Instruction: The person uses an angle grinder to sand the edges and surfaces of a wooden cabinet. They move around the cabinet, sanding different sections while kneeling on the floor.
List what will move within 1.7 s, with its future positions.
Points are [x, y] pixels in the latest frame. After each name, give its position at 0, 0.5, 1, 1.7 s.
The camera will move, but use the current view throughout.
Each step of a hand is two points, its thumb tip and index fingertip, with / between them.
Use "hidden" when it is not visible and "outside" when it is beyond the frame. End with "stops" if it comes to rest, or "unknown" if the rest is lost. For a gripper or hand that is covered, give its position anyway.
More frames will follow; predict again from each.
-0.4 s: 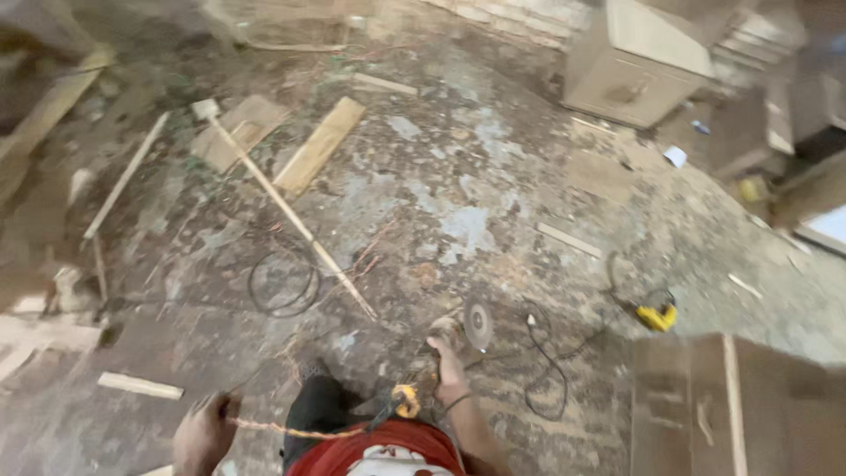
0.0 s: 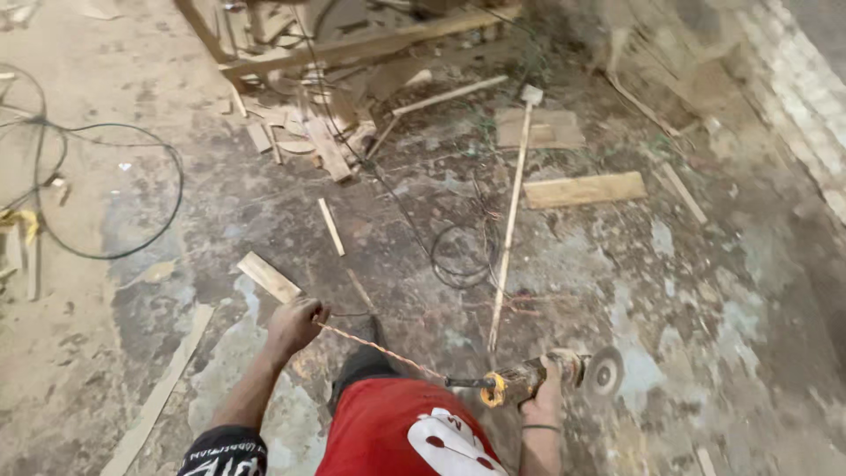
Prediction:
angle grinder: [545, 376] [387, 209] [359, 113] outside
orange twisted power cord: [370, 345] [173, 261] [244, 163] [245, 103]
left hand: [330, 308]/[317, 315] [114, 206]/[107, 221] [223, 133]/[217, 134] [146, 154]/[143, 173]
right hand: [545, 353]/[540, 349] [381, 195]/[377, 199] [350, 99]/[352, 99] outside

